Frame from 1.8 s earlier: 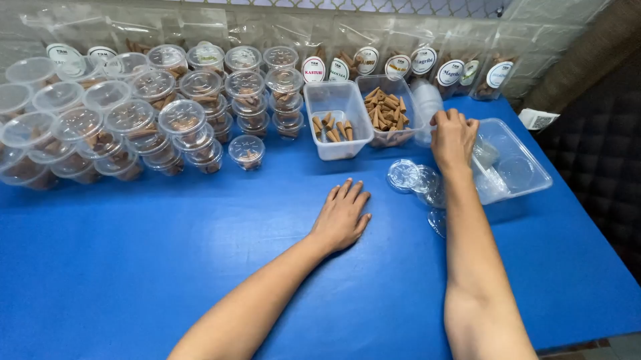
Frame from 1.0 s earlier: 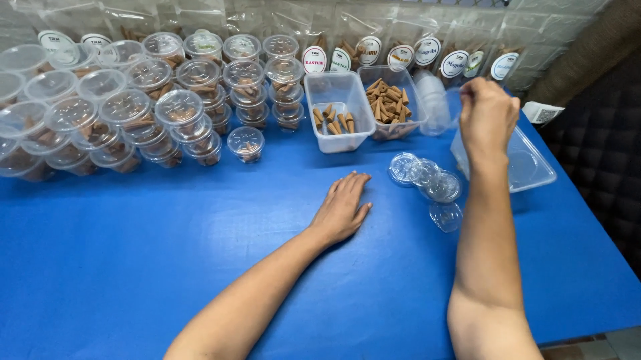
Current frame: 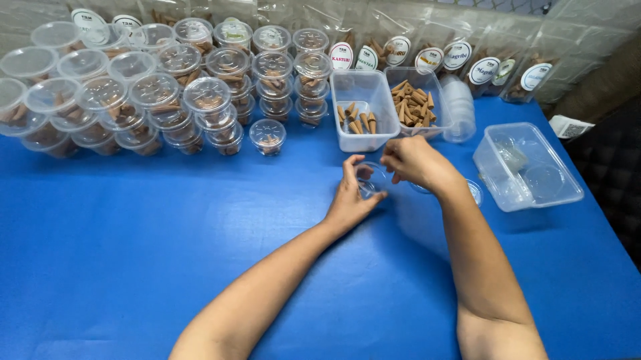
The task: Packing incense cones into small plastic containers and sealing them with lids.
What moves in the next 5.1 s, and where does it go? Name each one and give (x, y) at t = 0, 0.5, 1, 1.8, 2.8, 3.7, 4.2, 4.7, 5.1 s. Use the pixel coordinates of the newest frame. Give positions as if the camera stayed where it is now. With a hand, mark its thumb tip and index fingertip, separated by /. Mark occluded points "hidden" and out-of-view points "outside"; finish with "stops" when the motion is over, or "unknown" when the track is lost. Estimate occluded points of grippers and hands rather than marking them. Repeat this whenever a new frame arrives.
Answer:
small clear plastic cup: (371, 180) (359, 171) (359, 169) (358, 169) (357, 169) (361, 171) (355, 167) stops
handful of brown incense cones: (359, 121) (359, 121) (349, 122) (363, 120) (359, 163) (359, 173) (349, 170) stops
left hand: (384, 195)/(363, 158) (375, 183)/(347, 153) (375, 183)/(348, 153) (374, 181)/(346, 151) (377, 180)/(350, 149) (374, 188)/(355, 154) (365, 182)/(340, 152) stops
right hand: (384, 161)/(385, 164) (364, 116)/(363, 106) (351, 134)/(348, 123) (361, 122)/(356, 119) (360, 167)/(361, 164) (368, 150)/(369, 153) (347, 126)/(353, 139) (345, 125)/(360, 144) (352, 128)/(365, 138)

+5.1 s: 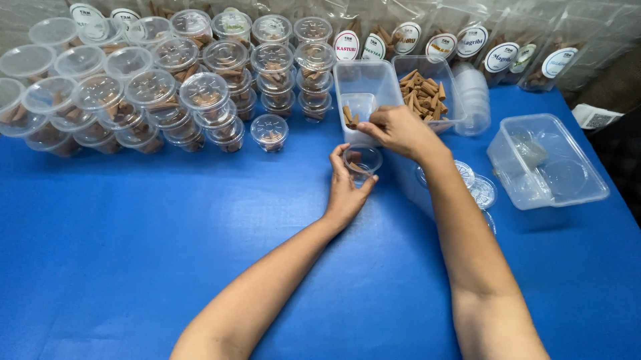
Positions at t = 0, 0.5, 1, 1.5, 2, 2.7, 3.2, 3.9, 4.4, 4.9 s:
right hand: (357, 124)/(372, 134) (367, 165)/(362, 162) (363, 170)/(359, 174) (362, 116)/(373, 125) (354, 118)/(368, 136) (368, 105)/(381, 127) (361, 151)/(363, 147) (366, 139)/(369, 138) (353, 121)/(367, 140) (349, 121)/(365, 146)

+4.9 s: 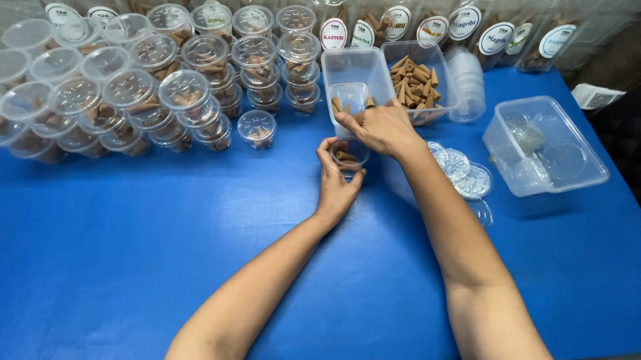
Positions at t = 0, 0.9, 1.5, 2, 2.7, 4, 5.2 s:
small clear plastic cup: (350, 157) (350, 155) (349, 158) (348, 159) (355, 157) (386, 183) (390, 185)
handful of brown incense cones: (347, 159) (347, 158) (348, 161) (350, 160) (352, 158) (381, 185) (385, 187)
left hand: (365, 170)/(336, 138) (367, 169)/(337, 139) (368, 168)/(338, 136) (372, 168)/(342, 137) (369, 169)/(342, 136) (397, 203)/(383, 163) (399, 205)/(388, 165)
right hand: (338, 113)/(357, 138) (359, 127)/(361, 118) (354, 157)/(350, 151) (354, 161)/(350, 159) (365, 105)/(361, 106) (422, 175)/(433, 140) (437, 178)/(438, 150)

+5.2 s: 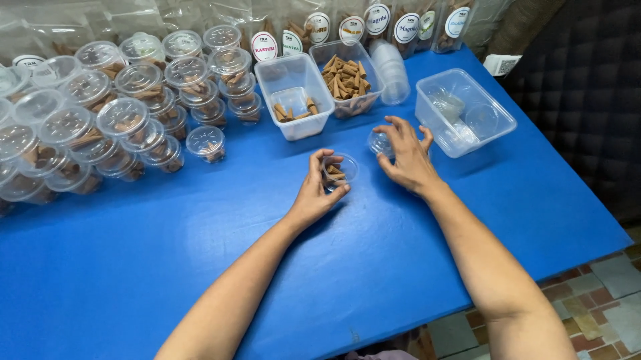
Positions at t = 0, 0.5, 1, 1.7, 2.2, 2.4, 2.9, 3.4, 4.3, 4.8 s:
small clear plastic cup: (339, 171) (340, 172) (340, 172) (345, 175) (341, 173) (339, 171) (338, 176) (338, 185) (338, 174) (338, 184)
round clear plastic lid: hidden (396, 149) (401, 135) (347, 170) (340, 169) (339, 167) (338, 173) (338, 182) (338, 171) (338, 181)
left hand: (350, 188)/(333, 153) (351, 189)/(334, 155) (351, 189)/(335, 155) (345, 192)/(342, 154) (329, 167)/(336, 152) stops
right hand: (379, 157)/(374, 132) (381, 165)/(378, 135) (381, 144)/(389, 114) (338, 190)/(335, 154) (335, 190)/(341, 144) (353, 164)/(353, 150) (352, 167)/(350, 162) (348, 169)/(347, 170) (354, 164)/(354, 167) (347, 175)/(351, 173)

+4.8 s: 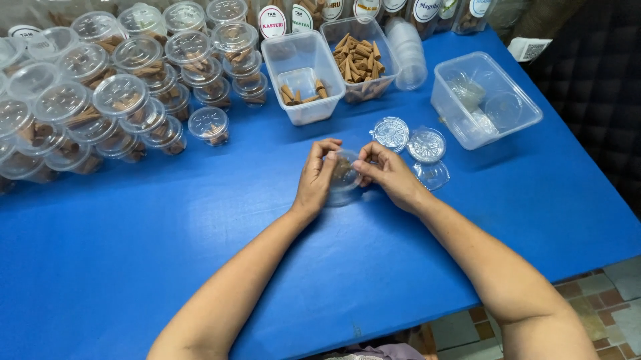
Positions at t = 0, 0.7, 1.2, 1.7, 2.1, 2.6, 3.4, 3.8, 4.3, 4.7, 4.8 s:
small clear plastic cup: (344, 172) (342, 168) (341, 174) (342, 172) (341, 176) (341, 185) (341, 154) (338, 155) (321, 154) (258, 127) (256, 124)
round clear plastic lid: (344, 169) (342, 165) (341, 171) (342, 169) (341, 173) (341, 182) (341, 148) (338, 151) (320, 149) (256, 122) (254, 119)
handful of brown incense cones: (343, 171) (340, 167) (339, 173) (340, 171) (339, 175) (340, 184) (340, 158) (336, 158) (321, 160) (260, 131) (259, 128)
left hand: (332, 151)/(338, 151) (329, 150)/(332, 151) (330, 150)/(335, 153) (333, 152)/(336, 153) (332, 152)/(334, 157) (344, 159)/(339, 165) (348, 160)/(332, 135) (342, 159)/(328, 137) (387, 211)/(396, 206) (381, 251)/(408, 246) (379, 249)/(409, 243)
right hand: (353, 163)/(358, 160) (356, 157)/(358, 159) (355, 162)/(355, 165) (356, 160)/(357, 163) (354, 162)/(354, 166) (350, 169)/(351, 172) (361, 150)/(361, 132) (348, 170)/(346, 148) (333, 170)/(331, 151) (265, 151)/(261, 121) (263, 149)/(259, 117)

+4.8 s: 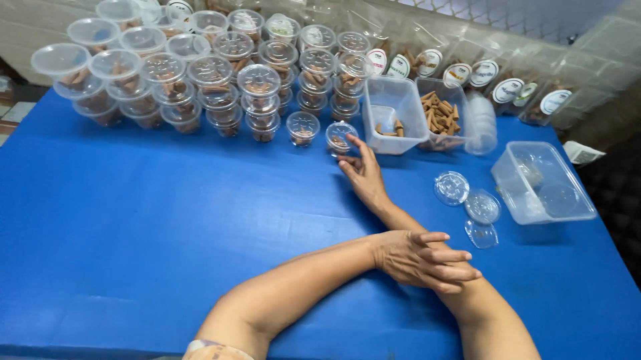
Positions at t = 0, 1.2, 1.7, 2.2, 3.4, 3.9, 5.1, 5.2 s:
left hand: (436, 283)/(464, 286) (468, 276)/(480, 269) unknown
right hand: (341, 162)/(348, 134) (342, 161)/(355, 127) (342, 159)/(356, 127) (341, 164)/(360, 133) (360, 197)/(371, 165) (376, 231)/(382, 196) (401, 217)/(400, 211) (399, 216)/(399, 211)

